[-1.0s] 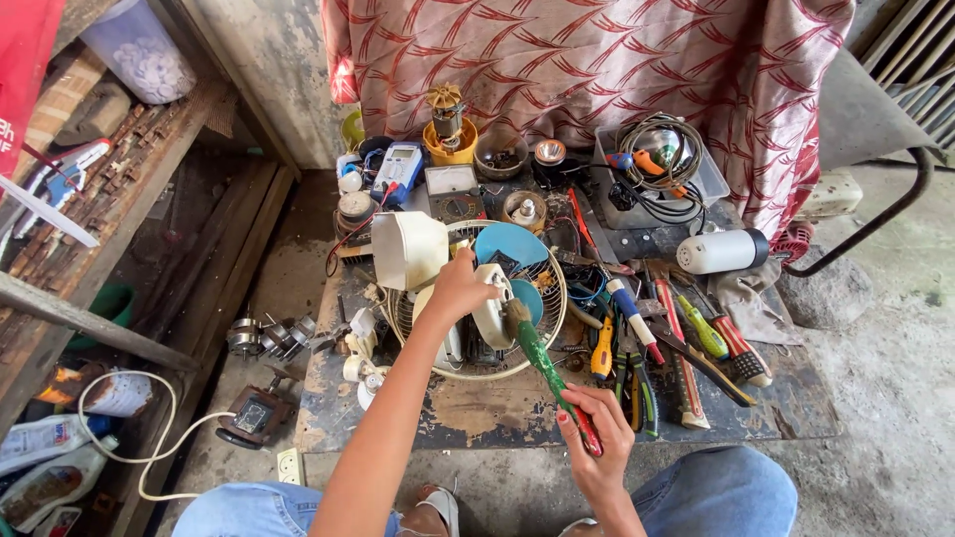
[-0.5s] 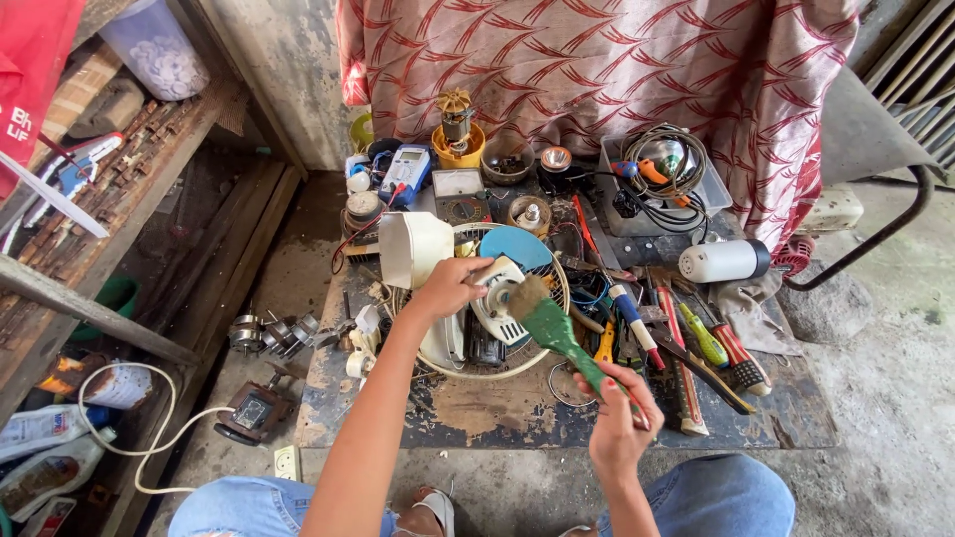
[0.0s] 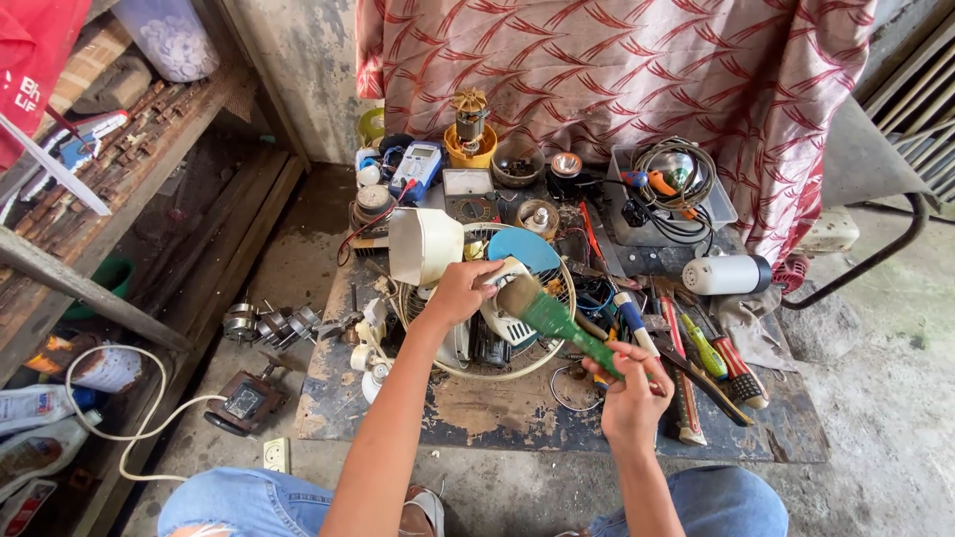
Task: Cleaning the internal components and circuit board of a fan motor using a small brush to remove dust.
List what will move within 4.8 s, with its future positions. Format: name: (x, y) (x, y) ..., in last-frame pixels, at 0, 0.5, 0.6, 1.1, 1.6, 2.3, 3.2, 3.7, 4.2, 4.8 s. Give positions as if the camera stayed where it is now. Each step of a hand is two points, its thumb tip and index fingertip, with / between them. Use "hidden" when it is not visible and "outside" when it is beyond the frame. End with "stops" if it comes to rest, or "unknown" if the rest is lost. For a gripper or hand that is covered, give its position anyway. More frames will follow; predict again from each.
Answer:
green-handled paintbrush: (573, 331) (565, 348) (577, 341) (615, 350) (555, 370) (564, 374) (558, 386) (558, 372) (561, 319) (575, 295)
right hand: (614, 359)/(609, 353) (609, 368)/(601, 363) (621, 358)/(612, 349) (647, 377)/(643, 369) (580, 414)/(572, 409) (603, 404)/(596, 399) (587, 422)/(579, 416) (581, 412)/(574, 405) (580, 357)/(575, 350) (594, 321)/(599, 306)

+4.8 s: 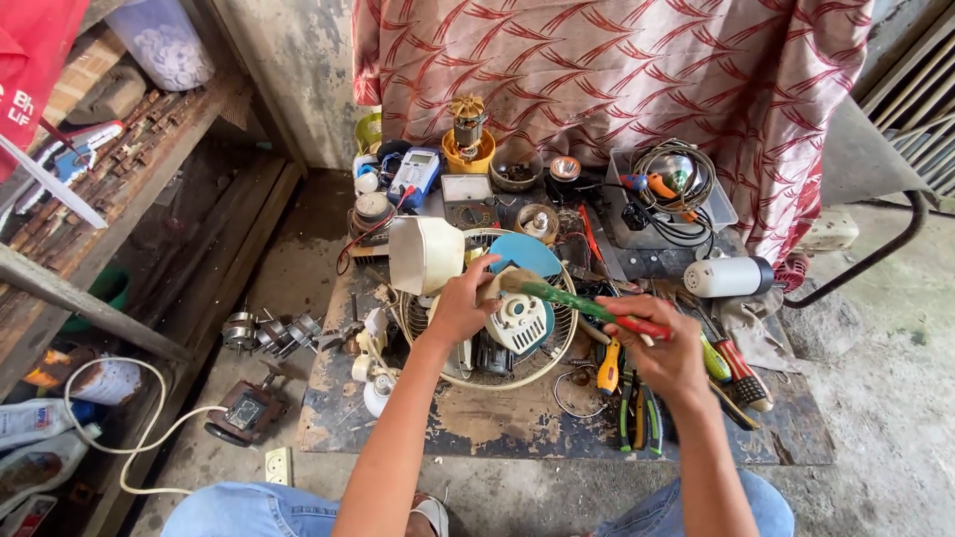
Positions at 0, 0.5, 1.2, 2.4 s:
green-handled paintbrush: (579, 303) (594, 297) (581, 305) (551, 362)
right hand: (599, 328)/(604, 313) (625, 300)/(623, 290) (613, 319)/(605, 317) (575, 391)/(569, 387)

